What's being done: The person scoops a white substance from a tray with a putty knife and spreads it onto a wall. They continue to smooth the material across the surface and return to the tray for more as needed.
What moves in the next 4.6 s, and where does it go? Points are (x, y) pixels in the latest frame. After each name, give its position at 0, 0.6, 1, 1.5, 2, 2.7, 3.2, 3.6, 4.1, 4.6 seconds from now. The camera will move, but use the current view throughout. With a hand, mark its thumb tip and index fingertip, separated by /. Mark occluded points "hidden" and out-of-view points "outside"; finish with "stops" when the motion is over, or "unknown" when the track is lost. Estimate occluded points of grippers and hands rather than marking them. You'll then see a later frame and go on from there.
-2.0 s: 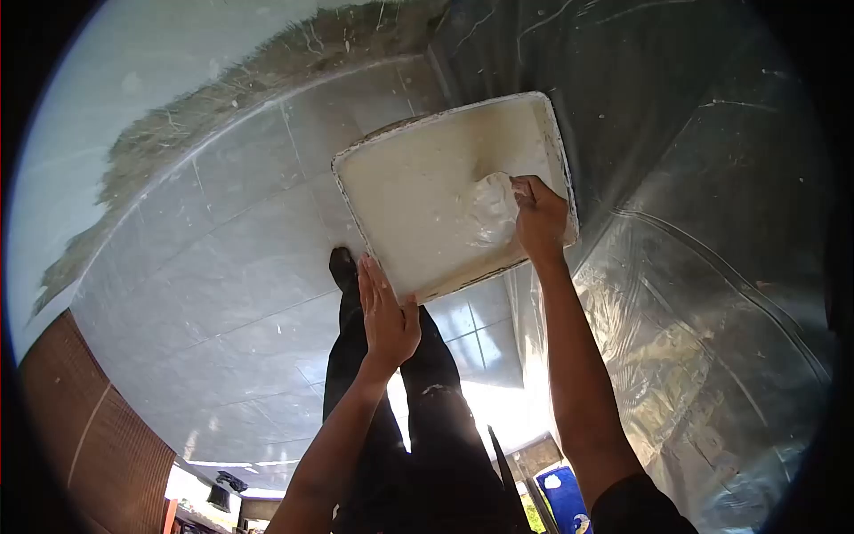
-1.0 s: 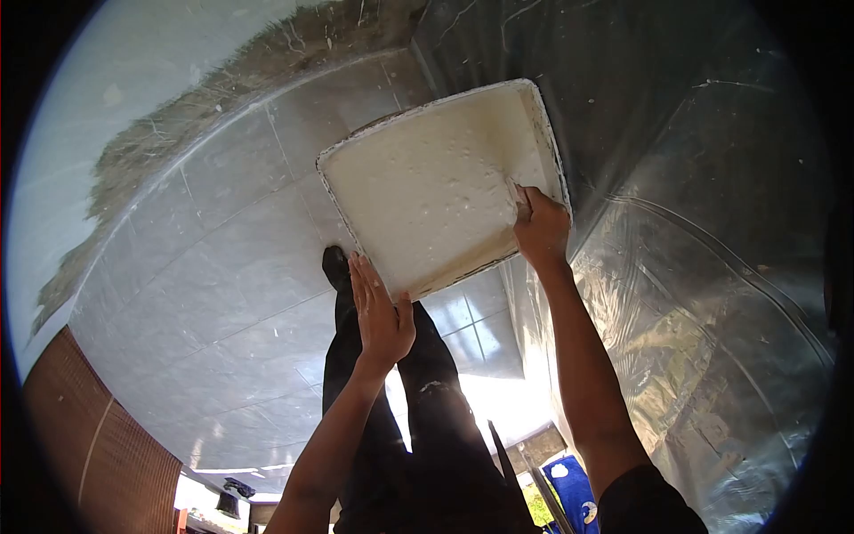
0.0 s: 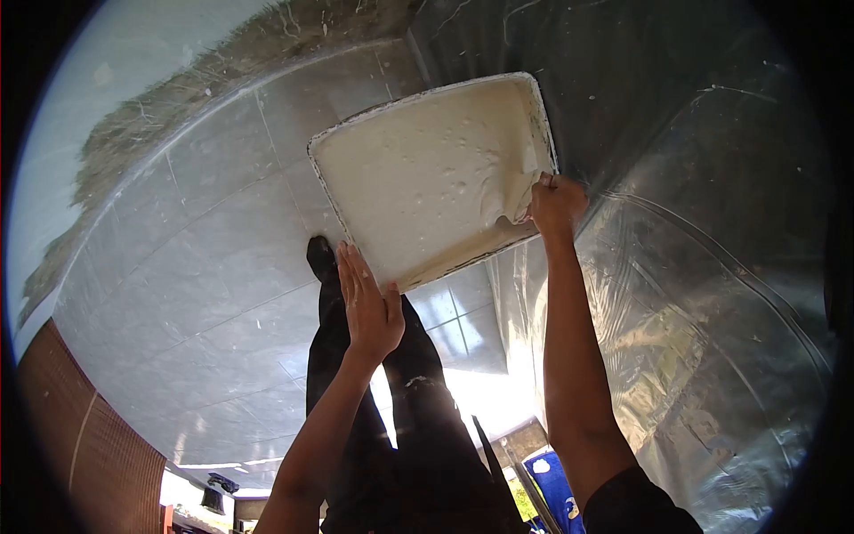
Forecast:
flat pink plastic putty scraper: (531, 200) (543, 186) (506, 171) (446, 205) (447, 216) (496, 229) (461, 220) (436, 212) (412, 212) (426, 229)
right hand: (538, 190)/(539, 194) (535, 185)/(536, 188) (520, 166)/(520, 164) (471, 216)/(451, 204) (454, 233)/(448, 221) (492, 233)/(499, 225) (461, 225)/(468, 213) (440, 230)/(443, 211) (431, 219)/(429, 211) (433, 241)/(426, 231)

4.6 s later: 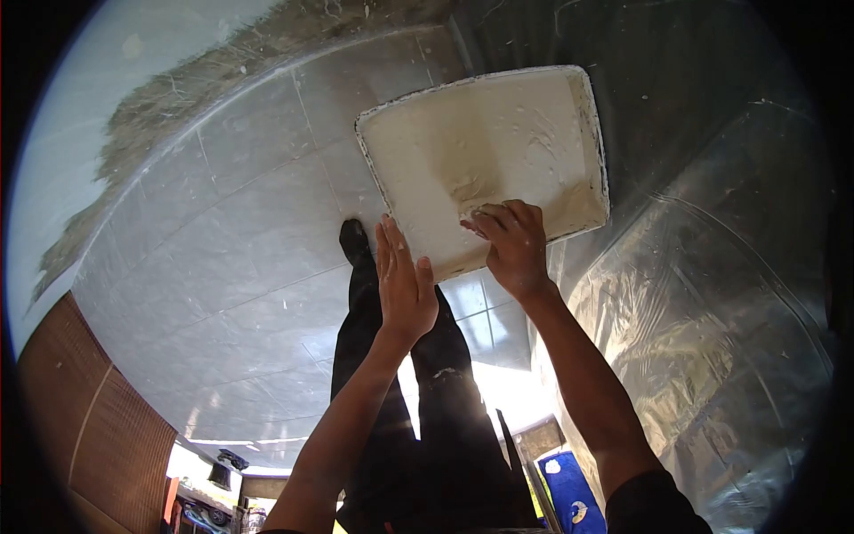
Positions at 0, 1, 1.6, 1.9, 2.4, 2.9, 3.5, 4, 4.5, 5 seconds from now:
flat pink plastic putty scraper: (475, 216) (502, 225) (501, 247) (501, 257) (497, 267) (457, 297) (515, 261) (504, 282) (474, 297) (455, 313)
right hand: (481, 229)/(474, 219) (522, 235)/(507, 224) (502, 275)/(494, 255) (494, 285)/(493, 265) (490, 297)/(486, 280) (455, 327)/(444, 310) (528, 271)/(525, 251) (515, 293)/(515, 277) (486, 303)/(484, 288) (470, 323)/(468, 307)

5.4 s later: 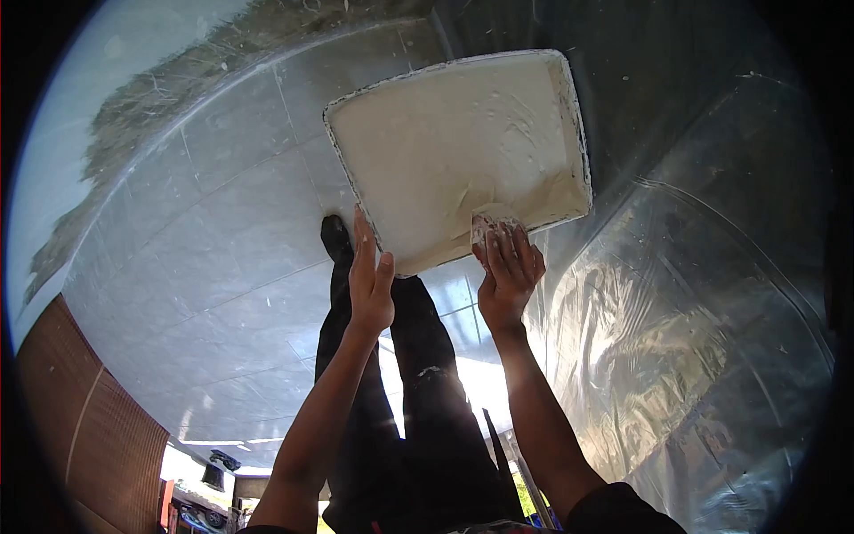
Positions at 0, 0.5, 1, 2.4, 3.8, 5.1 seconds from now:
flat pink plastic putty scraper: (495, 228) (453, 286) (473, 267) (438, 239) (482, 235) hidden
right hand: (490, 256)/(487, 233) (449, 314)/(441, 294) (485, 283)/(480, 269) (462, 237)/(443, 231) (483, 221)/(471, 215) unknown

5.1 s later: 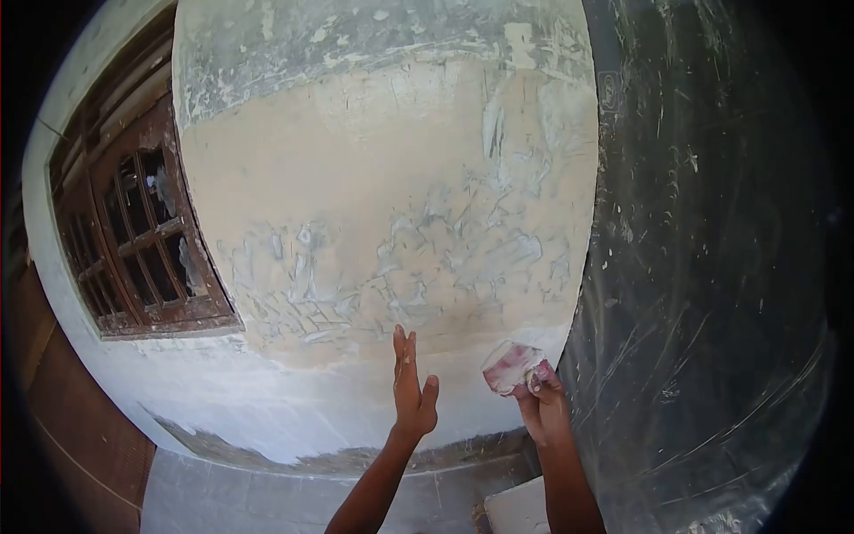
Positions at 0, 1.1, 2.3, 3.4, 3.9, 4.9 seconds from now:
flat pink plastic putty scraper: (514, 368) (495, 78) (502, 89) (496, 164) (495, 189) (494, 148)
left hand: (434, 374)/(412, 334) (445, 172)/(431, 126) (458, 154)/(446, 116) (443, 151)/(429, 117) (433, 161)/(422, 125) (440, 168)/(425, 135)
right hand: (530, 382)/(528, 356) (509, 94)/(490, 70) (517, 113)/(505, 83) (512, 190)/(497, 161) (502, 210)/(488, 186) (503, 172)/(487, 146)

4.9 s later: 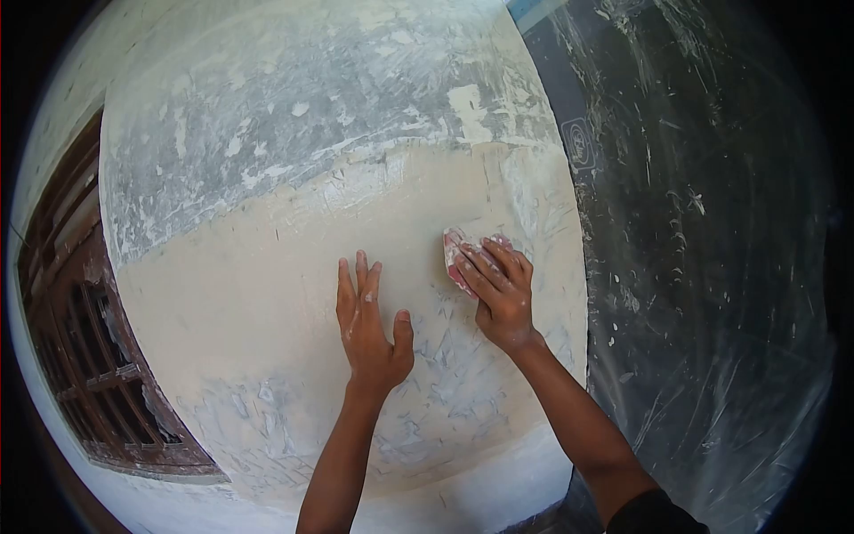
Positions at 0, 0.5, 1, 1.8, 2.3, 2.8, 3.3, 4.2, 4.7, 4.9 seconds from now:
flat pink plastic putty scraper: (466, 259) (472, 296) (458, 334) (450, 254) (464, 278) (452, 391) (460, 395) outside outside outside
left hand: (404, 307)/(377, 265) (401, 316)/(376, 275) (395, 318)/(373, 276) (388, 321)/(366, 281) (378, 329)/(362, 287) (389, 330)/(370, 289) (409, 361)/(388, 324) outside outside outside
right hand: (482, 284)/(457, 259) (482, 325)/(467, 295) (467, 358)/(451, 332) (459, 289)/(447, 254) (478, 306)/(463, 274) (465, 421)/(445, 403) (465, 422)/(448, 403) outside outside outside

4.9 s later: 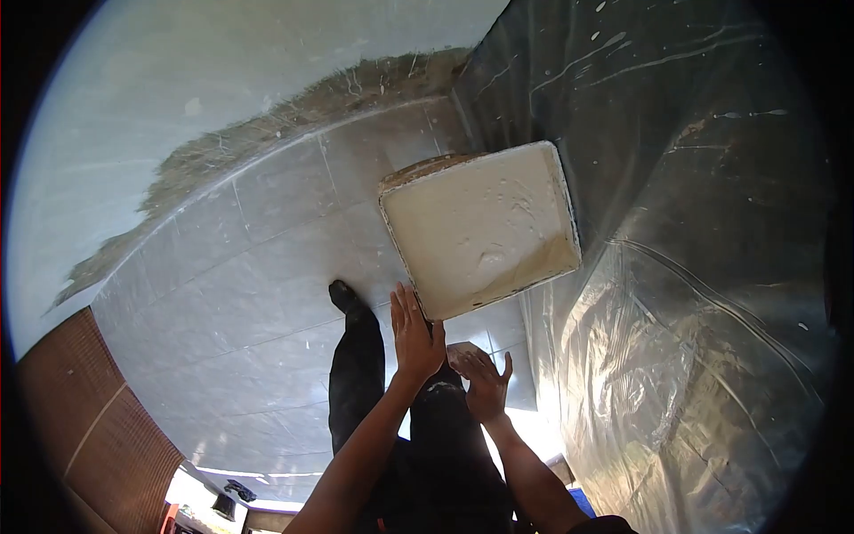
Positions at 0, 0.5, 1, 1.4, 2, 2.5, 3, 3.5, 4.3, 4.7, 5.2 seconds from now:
flat pink plastic putty scraper: (466, 359) (477, 291) (444, 304) (435, 311) (487, 307) (588, 389) hidden hidden hidden hidden hidden
left hand: (438, 320)/(407, 287) (421, 304)/(406, 288) (415, 301)/(413, 288) (411, 299)/(412, 286) (401, 305)/(397, 289) (413, 472)/(347, 229) unknown
right hand: (474, 375)/(463, 359) (492, 290)/(479, 285) (460, 303)/(449, 300) (451, 306)/(440, 304) (497, 300)/(485, 288) (617, 405)/(611, 359) unknown

